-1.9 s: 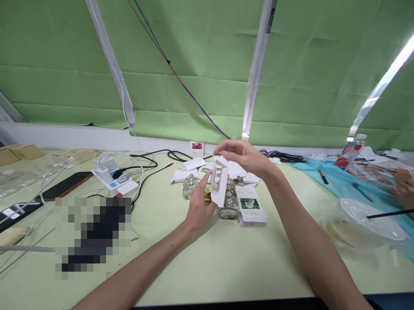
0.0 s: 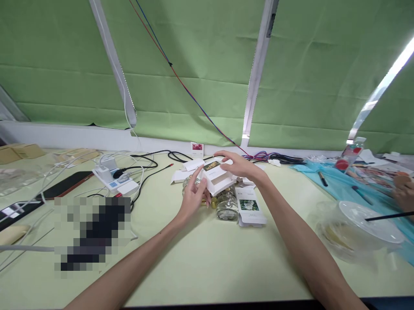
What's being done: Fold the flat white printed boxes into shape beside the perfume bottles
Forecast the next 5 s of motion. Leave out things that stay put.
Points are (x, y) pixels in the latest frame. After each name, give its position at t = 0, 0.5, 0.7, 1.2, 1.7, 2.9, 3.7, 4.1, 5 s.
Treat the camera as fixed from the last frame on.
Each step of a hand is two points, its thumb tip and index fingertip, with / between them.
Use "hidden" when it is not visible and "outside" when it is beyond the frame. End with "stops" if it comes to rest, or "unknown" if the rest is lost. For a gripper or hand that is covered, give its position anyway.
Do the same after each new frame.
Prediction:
left hand: (207, 178)/(202, 166) (212, 180)/(207, 168) stops
right hand: (221, 167)/(212, 157) (219, 162)/(213, 156) (219, 160)/(212, 159) (223, 171)/(214, 162) (220, 172)/(213, 164) (222, 176)/(214, 168) (226, 175)/(214, 167) (220, 169)/(213, 167) (222, 182)/(211, 165)

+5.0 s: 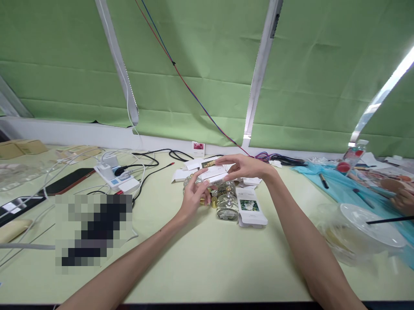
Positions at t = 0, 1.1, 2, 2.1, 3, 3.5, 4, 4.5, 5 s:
white box with yellow flower print: (213, 171) (211, 165) stops
right hand: (223, 181)/(213, 164) (226, 183)/(211, 154) (225, 180)/(210, 157) (224, 181)/(210, 157) (224, 180)/(210, 158) stops

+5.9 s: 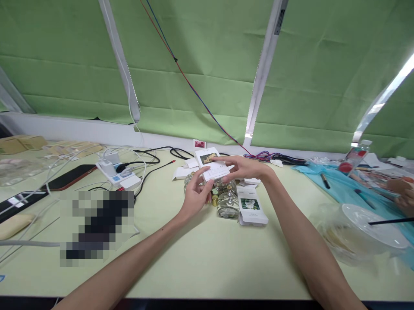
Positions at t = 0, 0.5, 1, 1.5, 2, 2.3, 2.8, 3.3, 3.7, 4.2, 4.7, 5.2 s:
right hand: (223, 182)/(208, 160) (223, 182)/(208, 160) (221, 181)/(208, 160) (221, 182)/(207, 161) (221, 182)/(207, 161) (222, 181)/(207, 161) (222, 181)/(207, 161) (222, 181)/(207, 160) (223, 181)/(208, 159) (221, 174)/(214, 152) (220, 158)/(221, 139) (228, 137)/(218, 135)

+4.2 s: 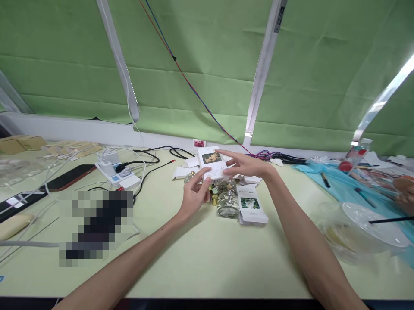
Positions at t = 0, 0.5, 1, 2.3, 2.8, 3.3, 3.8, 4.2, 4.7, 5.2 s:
white box with yellow flower print: (213, 163) (213, 158) (213, 157) (212, 162) (211, 162) (212, 161) (210, 161) (208, 162) (204, 164) (200, 166)
left hand: (212, 177)/(212, 169) (212, 180)/(210, 166) (210, 182)/(207, 162) (208, 176)/(200, 163) (204, 174)/(196, 156) (204, 173)/(197, 159) (198, 174)/(195, 163) (201, 174)/(195, 162) (198, 171)/(190, 156) (197, 173)/(189, 158)
right hand: (221, 173)/(214, 151) (220, 157)/(221, 138) (228, 136)/(218, 134) (219, 158)/(212, 149) (218, 159)/(216, 151) (219, 156)/(217, 153) (220, 157)/(218, 151) (217, 158)/(215, 151) (216, 156)/(212, 153) (212, 161)/(206, 158)

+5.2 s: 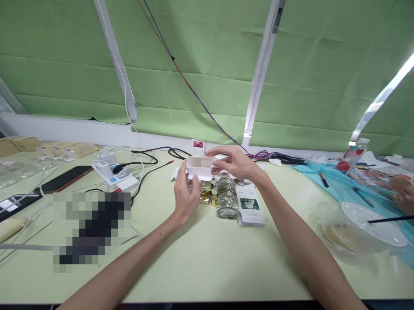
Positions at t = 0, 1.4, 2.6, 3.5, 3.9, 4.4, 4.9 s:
white box with yellow flower print: (199, 167) (194, 173) (197, 174) (206, 178) (206, 178) (207, 177) (205, 172)
left hand: (196, 174)/(188, 158) (213, 182)/(186, 158) (212, 179)/(188, 160) (216, 186)/(201, 165) (216, 187)/(201, 166) (217, 186)/(203, 164) (214, 183)/(202, 161)
right hand: (211, 162)/(205, 159) (204, 175)/(199, 181) (211, 174)/(197, 167) (242, 164)/(244, 158) (241, 166)/(246, 159) (241, 167)/(245, 160) (244, 164)/(246, 158)

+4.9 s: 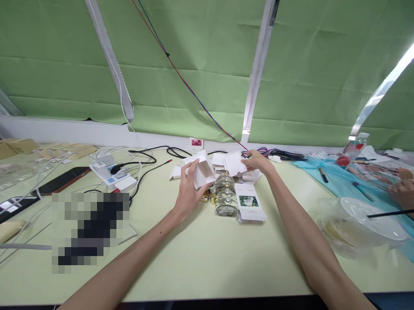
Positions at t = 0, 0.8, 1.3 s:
white box with yellow flower print: (202, 171) (201, 175) (196, 180)
flat plain white cardboard insert: (234, 164) (226, 155) (207, 166)
left hand: (211, 182)/(199, 159) (208, 179)/(200, 165) (194, 178)/(199, 167)
right hand: (242, 161)/(245, 155) (234, 153)/(237, 147) (221, 163)/(216, 153)

